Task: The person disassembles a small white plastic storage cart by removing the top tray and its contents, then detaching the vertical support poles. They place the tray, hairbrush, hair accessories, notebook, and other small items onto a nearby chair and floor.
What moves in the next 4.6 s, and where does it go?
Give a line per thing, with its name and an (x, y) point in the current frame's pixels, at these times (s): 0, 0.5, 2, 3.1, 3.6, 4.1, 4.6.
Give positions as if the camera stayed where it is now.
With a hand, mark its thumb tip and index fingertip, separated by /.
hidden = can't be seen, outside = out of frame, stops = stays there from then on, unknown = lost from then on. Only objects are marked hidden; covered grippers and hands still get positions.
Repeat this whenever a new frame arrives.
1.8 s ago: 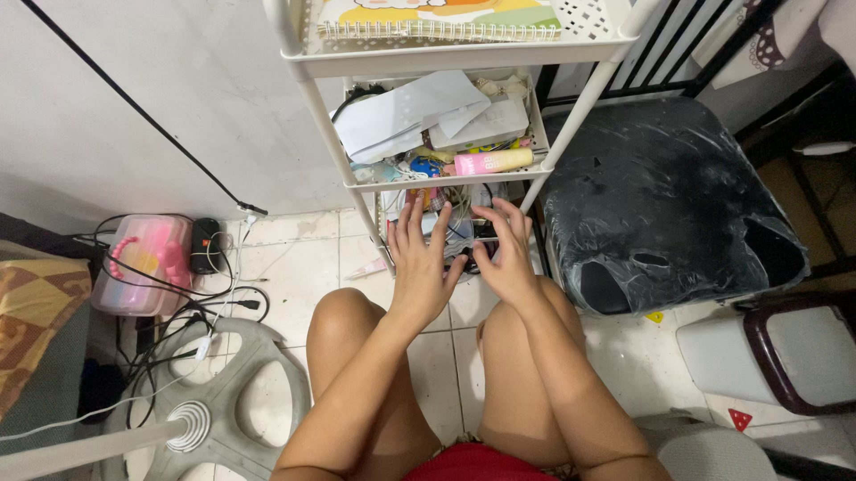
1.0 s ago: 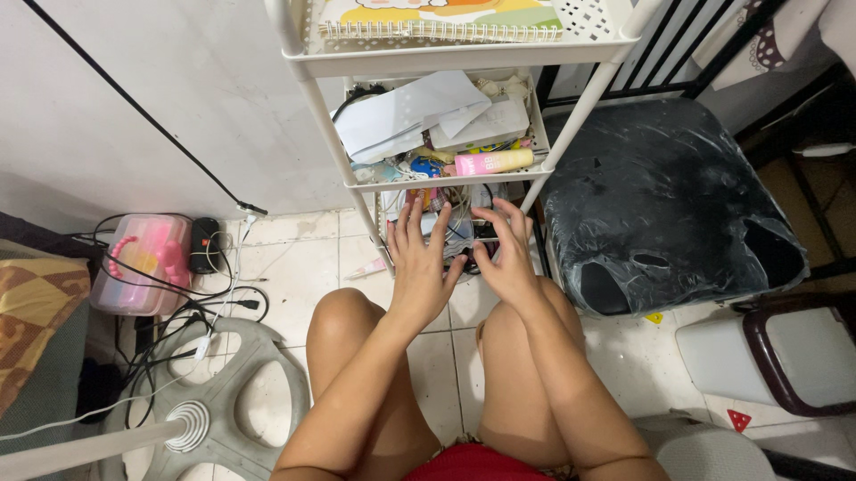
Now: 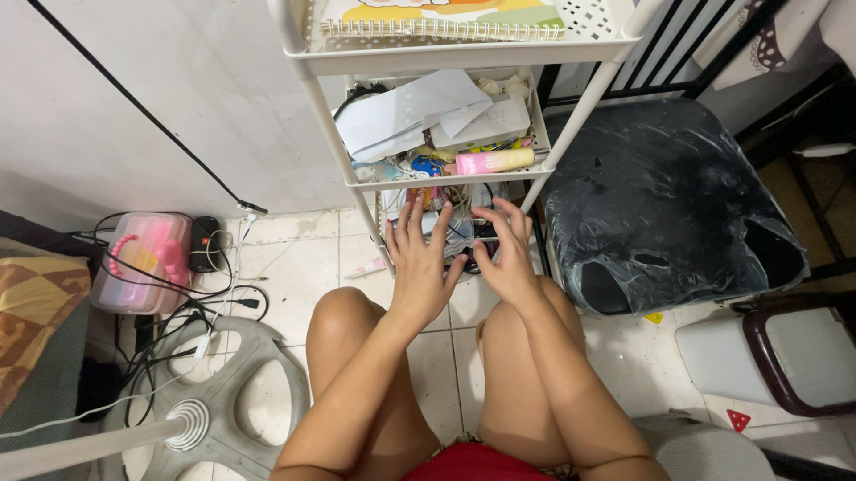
white U-shaped cart handle: (645, 13) (645, 13) outside (764, 139) (731, 183) (772, 156) (772, 156)
left hand: (463, 259)/(446, 205) (463, 263)/(456, 218) (634, 52)/(600, 53) (666, 235)/(697, 193) (645, 253)/(676, 210) (635, 203)/(649, 176) outside
right hand: (477, 244)/(476, 212) (478, 245)/(473, 218) outside (760, 196)/(774, 195) (721, 222)/(741, 224) (726, 111)/(771, 81) (377, 91)/outside

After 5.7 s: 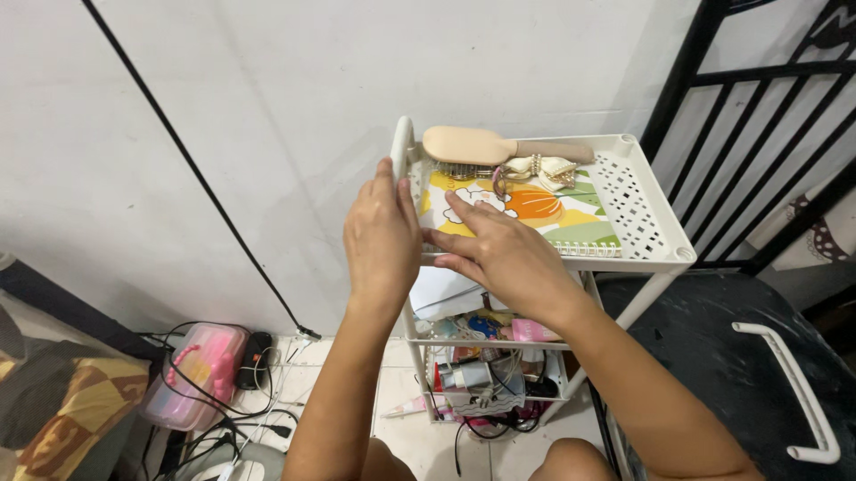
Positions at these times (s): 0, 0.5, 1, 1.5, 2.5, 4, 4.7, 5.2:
white U-shaped cart handle: (400, 154) (393, 150) (394, 144) (395, 140) (385, 130) (787, 347) (707, 387) hidden
left hand: (403, 181)/(385, 160) (390, 169)/(378, 151) (389, 155)/(376, 141) (389, 165)/(376, 149) (375, 136)/(369, 134) (750, 448)/(753, 365) (673, 431)/(696, 383) (391, 194)/(347, 154)
right hand: (437, 265)/(429, 236) (435, 269)/(426, 241) (435, 269)/(425, 238) (432, 271)/(423, 239) (430, 271)/(420, 242) (752, 371)/(787, 360) (705, 371)/(724, 361) (673, 206)/(697, 173)

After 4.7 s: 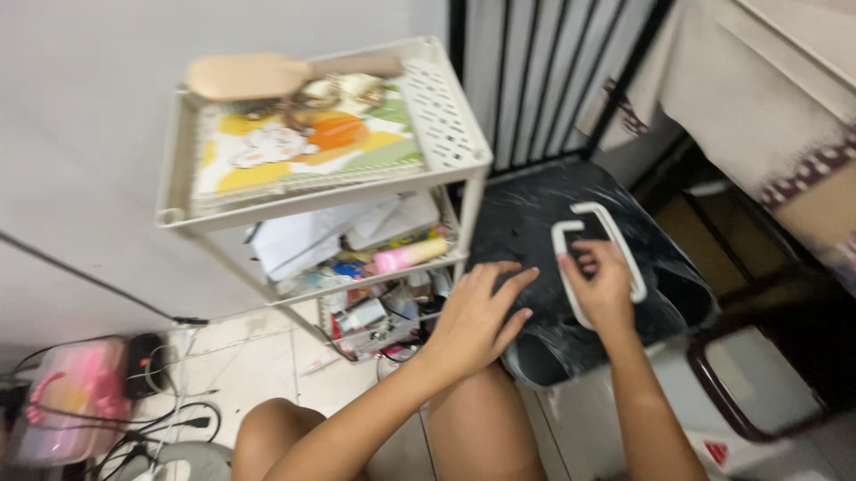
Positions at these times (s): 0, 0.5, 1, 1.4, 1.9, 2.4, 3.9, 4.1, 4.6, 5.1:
white tray holding notebook, hairbrush and hair accessories: (321, 134) (321, 134) (331, 133) (336, 133) (340, 136) (338, 139) (347, 137) (344, 137) (358, 136) (360, 141)
left hand: (526, 317)/(532, 271) (184, 166)/(119, 132) (214, 205)/(196, 156) (209, 210)/(188, 156) (191, 202)/(205, 177) (191, 223)/(238, 253) (193, 248)/(237, 237) (150, 251)/(200, 207) (208, 136)/(237, 139) (197, 125)/(220, 125)
right hand: (562, 259)/(574, 246) (485, 114)/(506, 78) (478, 139)/(475, 84) (489, 147)/(479, 80) (497, 135)/(484, 89) (515, 143)/(472, 162) (511, 177)/(488, 202) (538, 157)/(500, 151) (470, 105)/(449, 68) (469, 92)/(441, 71)

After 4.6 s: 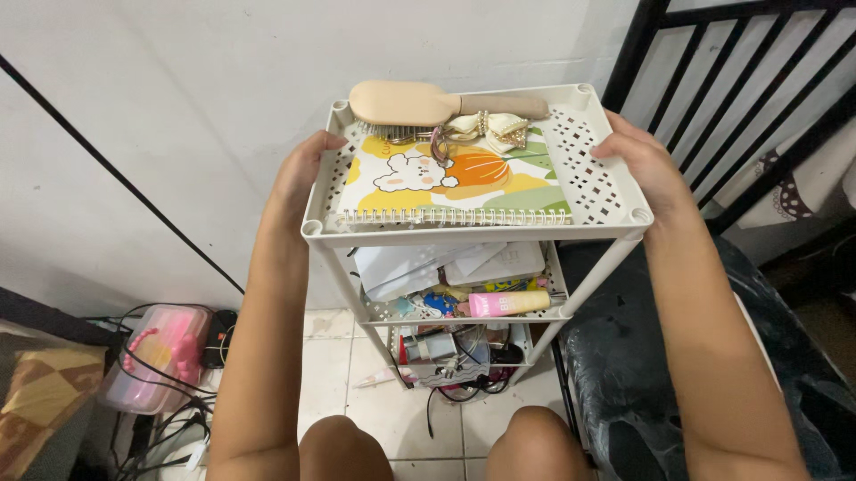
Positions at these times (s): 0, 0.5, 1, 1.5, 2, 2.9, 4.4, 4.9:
left hand: (337, 142)/(359, 148) (331, 131)/(349, 133) (326, 131)/(343, 142) (323, 128)/(344, 138) (317, 125)/(352, 125) (325, 118)/(350, 118) (325, 113)/(351, 119) (321, 109)/(348, 115)
right hand: (600, 152)/(581, 109) (603, 139)/(572, 111) (601, 144)/(579, 96) (604, 136)/(579, 88) (605, 143)/(576, 98) (602, 143)/(578, 93) (603, 143)/(571, 95) (605, 144)/(573, 97)

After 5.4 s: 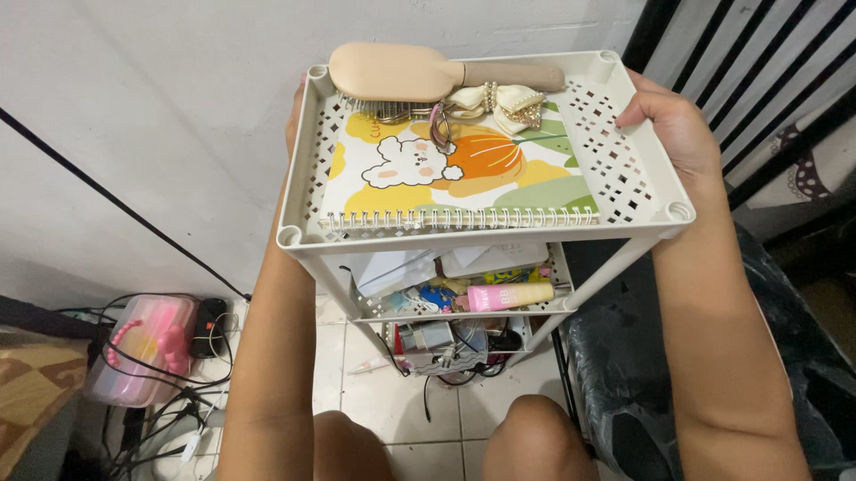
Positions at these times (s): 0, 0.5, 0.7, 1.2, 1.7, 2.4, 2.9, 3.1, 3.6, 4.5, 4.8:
white tray holding notebook, hairbrush and hair accessories: (476, 147) (477, 144) (479, 139) (483, 135) (480, 141) (483, 142) (483, 148) (484, 151) (498, 150) (749, 113) (839, 322)
left hand: (304, 77)/(339, 87) (302, 85)/(342, 95) (304, 90)/(344, 99) (303, 91)/(348, 102) (298, 101)/(347, 113) (233, 215)/(285, 182) (265, 239)/(295, 178) (287, 241)/(287, 181) (271, 265)/(279, 191) (241, 276)/(205, 221) (387, 343)/(427, 272)
right hand: (623, 121)/(590, 68) (633, 120)/(598, 63) (642, 106)/(606, 43) (641, 104)/(609, 32) (656, 106)/(627, 31) (633, 115)/(596, 56) (637, 118)/(603, 69) (637, 122)/(601, 72) (657, 118)/(616, 75) outside outside

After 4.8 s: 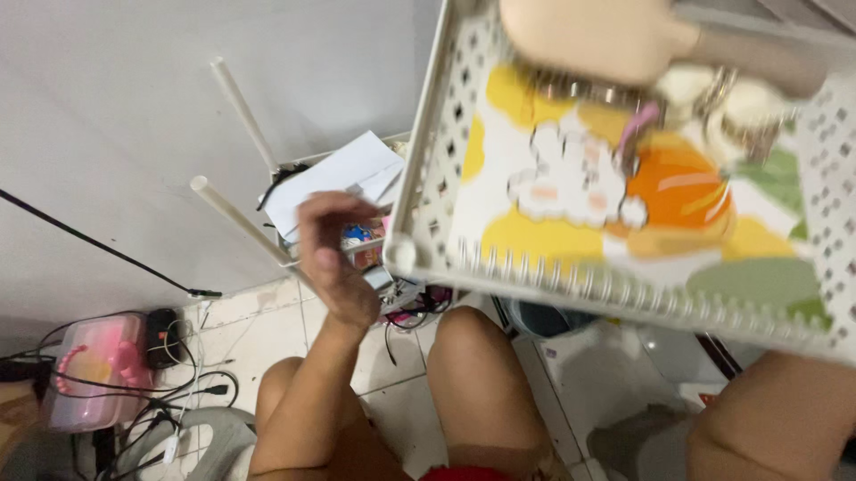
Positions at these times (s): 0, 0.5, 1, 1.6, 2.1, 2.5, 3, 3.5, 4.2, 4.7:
white tray holding notebook, hairbrush and hair accessories: (649, 174) (603, 402) (512, 425) (455, 374) (447, 364) (448, 350) (447, 346) (452, 340) stops
white plastic support pole: hidden hidden hidden (653, 340) (711, 78) (481, 46) (455, 59) (453, 62) (439, 67) (443, 73)
left hand: (318, 254)/(345, 203) (430, 369)/(473, 351) (369, 416)/(406, 389) (323, 404)/(353, 362) (316, 395)/(346, 343) (318, 371)/(349, 340) (322, 365)/(359, 338) (328, 360)/(363, 332) (330, 363)/(361, 332) (329, 371)/(358, 345)
right hand: (798, 188)/(743, 129) (779, 401)/(744, 336) (641, 355)/(616, 334) (651, 321)/(643, 310) (789, 115)/(773, 92) (499, 15)/(496, 13) (458, 24)/(458, 26) (452, 25)/(452, 28) (434, 28)/(435, 45) (438, 45)/(439, 47)

